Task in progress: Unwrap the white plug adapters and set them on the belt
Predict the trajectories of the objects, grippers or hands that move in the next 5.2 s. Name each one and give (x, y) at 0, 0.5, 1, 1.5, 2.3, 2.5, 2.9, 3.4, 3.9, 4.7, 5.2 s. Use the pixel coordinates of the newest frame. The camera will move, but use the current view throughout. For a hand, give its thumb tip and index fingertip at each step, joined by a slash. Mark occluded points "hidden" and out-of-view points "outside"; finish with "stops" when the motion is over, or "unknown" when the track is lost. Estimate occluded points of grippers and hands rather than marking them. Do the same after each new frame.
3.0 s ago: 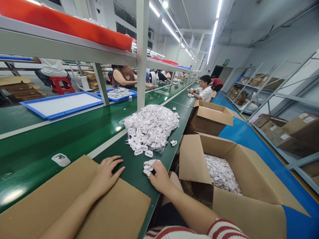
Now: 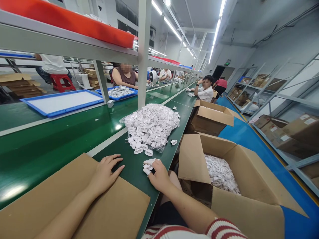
white charger housing: hidden hidden hidden (135, 122) (135, 122) (135, 122) (135, 122) (116, 163) (105, 208) (97, 208) (108, 196)
white two-pin plug cap: (148, 167) (150, 165) (150, 164) (149, 165) (149, 165) (148, 167) (149, 168) (154, 165) (129, 181) (108, 194) (116, 183)
left hand: (123, 165)/(122, 161) (121, 160)/(117, 154) (120, 160)/(117, 153) (120, 161)/(118, 151) (121, 161)/(119, 154) (116, 153)/(113, 149) (96, 138)/(92, 133) (110, 145)/(105, 145) (125, 185)/(122, 178) (124, 187)/(123, 180) (120, 186)/(115, 191)
right hand: (146, 169)/(143, 163) (143, 169)/(141, 163) (141, 169)/(140, 165) (142, 168)/(140, 163) (143, 168)/(141, 164) (143, 169)/(140, 165) (150, 170)/(144, 164) (148, 163)/(146, 160) (133, 175)/(134, 168) (129, 180)/(117, 179) (125, 183)/(116, 181)

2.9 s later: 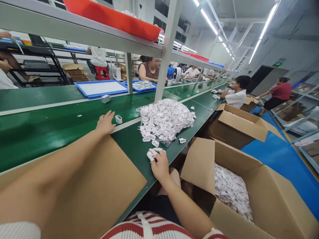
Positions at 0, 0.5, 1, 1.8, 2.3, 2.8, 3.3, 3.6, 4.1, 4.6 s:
white charger housing: (119, 119) (119, 128) (122, 159) (115, 162) (117, 159) (88, 127) (72, 126) stops
white two-pin plug cap: (151, 154) (155, 152) (131, 157) (114, 161) (121, 156) (83, 124) (67, 125) stops
flat brown cardboard sheet: (80, 186) (80, 186) (80, 186) (80, 186) (80, 186) (80, 186) (80, 186) (112, 156) stops
left hand: (115, 118)/(113, 114) (124, 126)/(121, 126) (129, 162)/(128, 156) (128, 163)/(129, 158) (125, 161)/(121, 165) (97, 125)/(89, 127) (112, 135)/(102, 128) (125, 142)/(121, 135) (126, 143)/(124, 137) (126, 142)/(124, 138)
right hand: (153, 157)/(148, 151) (151, 150)/(151, 147) (136, 156)/(139, 151) (133, 159)/(124, 155) (129, 161)/(123, 156) (149, 149)/(152, 140) (148, 150)/(146, 144) (146, 152)/(144, 146) (149, 150)/(146, 144) (150, 153)/(146, 143)

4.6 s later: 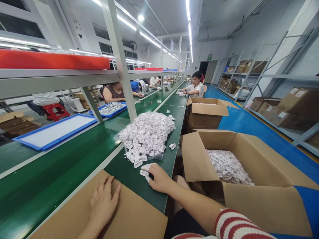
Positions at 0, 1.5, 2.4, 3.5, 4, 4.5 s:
white charger housing: hidden hidden hidden hidden outside (114, 217)
white two-pin plug cap: (144, 173) (144, 174) (145, 173) (143, 197) outside (120, 214)
right hand: (149, 179)/(140, 171) (147, 177)/(142, 171) (148, 176)/(143, 172) (157, 182)/(152, 177) (154, 215)/(140, 220) (136, 195)/(136, 186)

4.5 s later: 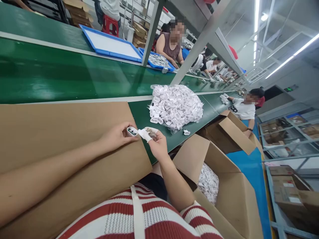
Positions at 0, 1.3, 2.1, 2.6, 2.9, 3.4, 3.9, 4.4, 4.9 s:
white charger housing: (132, 131) (124, 129) (132, 127) (126, 115) (120, 104) (104, 74) (104, 74) (104, 74) hidden
white two-pin plug cap: (142, 133) (134, 129) (135, 127) (113, 110) (97, 98) (62, 71) (62, 71) hidden hidden
right hand: (143, 134)/(144, 129) (146, 133)/(144, 128) (141, 136)/(133, 128) (151, 127)/(151, 122) (154, 125)/(152, 122) (149, 126)/(150, 124) (146, 125)/(149, 123) (141, 128)/(146, 123) (144, 129)/(143, 127)

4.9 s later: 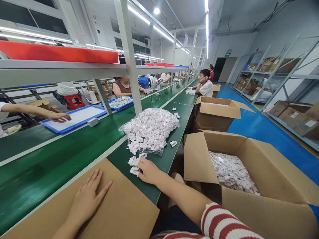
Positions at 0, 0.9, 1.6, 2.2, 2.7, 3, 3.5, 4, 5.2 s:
white charger housing: hidden (118, 136) (118, 136) (106, 146) (102, 199) (80, 223) (61, 237) (63, 227) (36, 186)
white two-pin plug cap: (135, 169) (134, 171) (134, 171) (134, 169) (137, 165) (129, 178) (116, 185) (117, 185) (39, 177)
left hand: (108, 183)/(101, 171) (108, 182)/(101, 171) (104, 164)/(98, 164) (104, 141)/(102, 143) (120, 184)/(119, 179) (120, 190)/(119, 182) (120, 193)/(120, 184) (118, 193)/(120, 189) (92, 157)/(76, 146)
right hand: (137, 172)/(135, 170) (137, 172)/(132, 168) (138, 172)/(137, 172) (137, 171)/(135, 169) (134, 167)/(134, 162) (125, 180)/(126, 173) (126, 184)/(118, 187) (124, 187)/(117, 188) (145, 168)/(141, 164)

